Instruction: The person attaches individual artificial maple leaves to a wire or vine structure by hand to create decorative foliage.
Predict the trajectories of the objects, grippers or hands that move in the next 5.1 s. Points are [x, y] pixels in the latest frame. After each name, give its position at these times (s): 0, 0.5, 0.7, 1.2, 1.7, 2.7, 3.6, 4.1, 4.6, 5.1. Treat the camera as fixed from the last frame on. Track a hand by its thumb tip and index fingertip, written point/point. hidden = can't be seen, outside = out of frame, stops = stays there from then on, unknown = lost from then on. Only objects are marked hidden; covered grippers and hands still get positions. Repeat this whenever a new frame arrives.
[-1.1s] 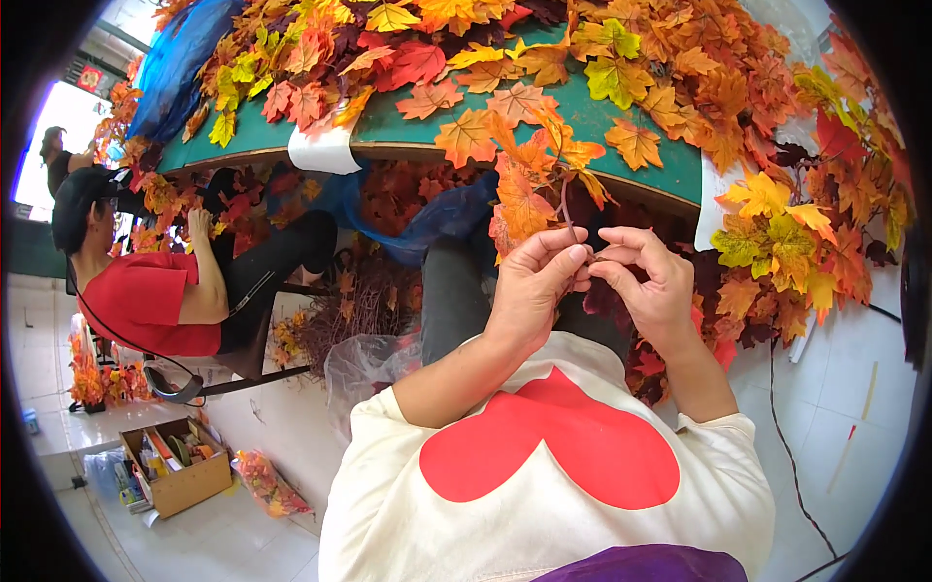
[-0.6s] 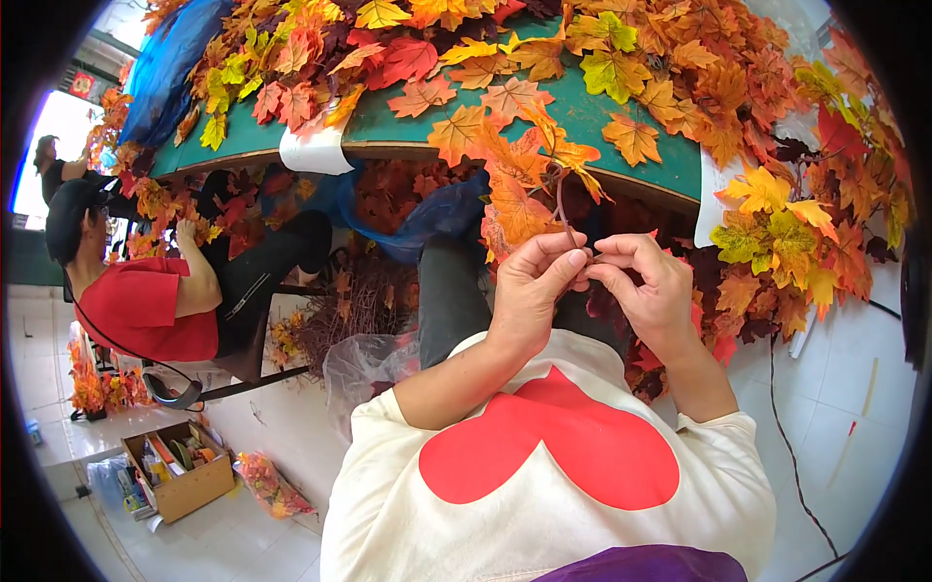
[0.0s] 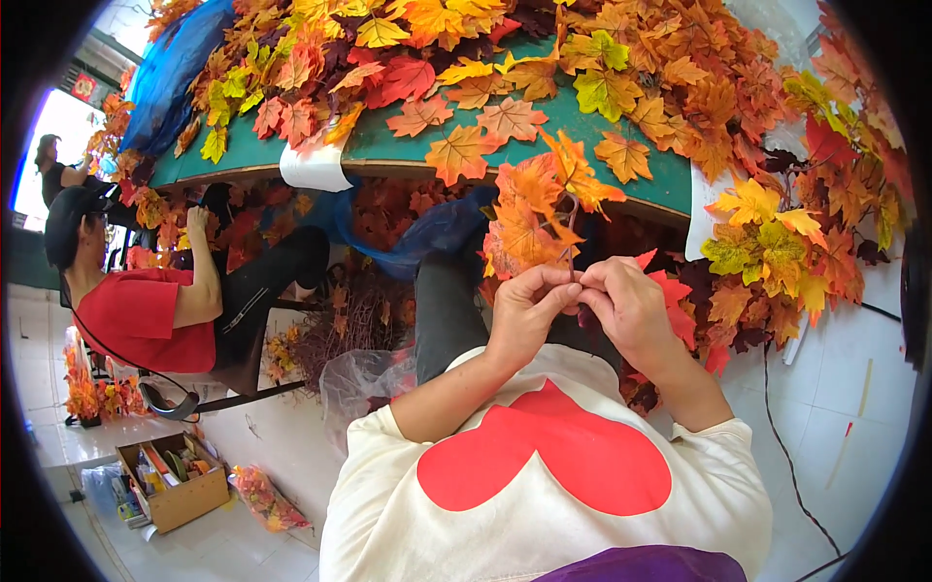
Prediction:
orange maple leaf sprig: hidden hidden hidden [729, 120] [736, 116] [674, 127] [610, 242] [576, 292] [561, 306] [559, 313]
left hand: [574, 286]/[577, 280] [568, 300]/[572, 279] [544, 293]/[546, 274] [529, 298]/[531, 276] [532, 298]/[534, 276] [531, 267]/[534, 255] [581, 254]/[575, 251] [556, 253]/[561, 246] [559, 256]/[559, 242] [571, 270]/[560, 250]
right hand: [584, 293]/[594, 277] [581, 274]/[590, 263] [614, 206]/[619, 194] [732, 119]/[736, 118] [743, 108]/[745, 105] [712, 133]/[708, 138] [532, 391]/[527, 387] [594, 251]/[584, 240] [587, 274]/[590, 247] [587, 285]/[595, 258]

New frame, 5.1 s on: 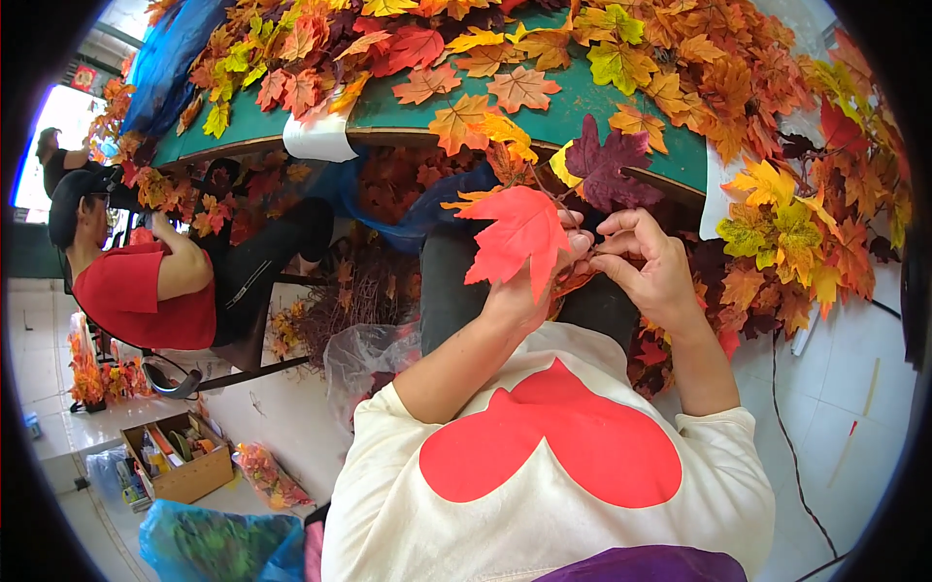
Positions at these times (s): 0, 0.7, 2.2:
wire branch with multicolored maple leaves: [546, 201] [560, 210] [525, 203]
orange maple leaf sprig: [569, 287] hidden [586, 239]
left hand: [583, 242]/[571, 221] [591, 260]/[586, 239] [551, 246]/[561, 237]
right hand: [599, 257]/[608, 230] [606, 264]/[610, 238] [577, 194]/[573, 191]

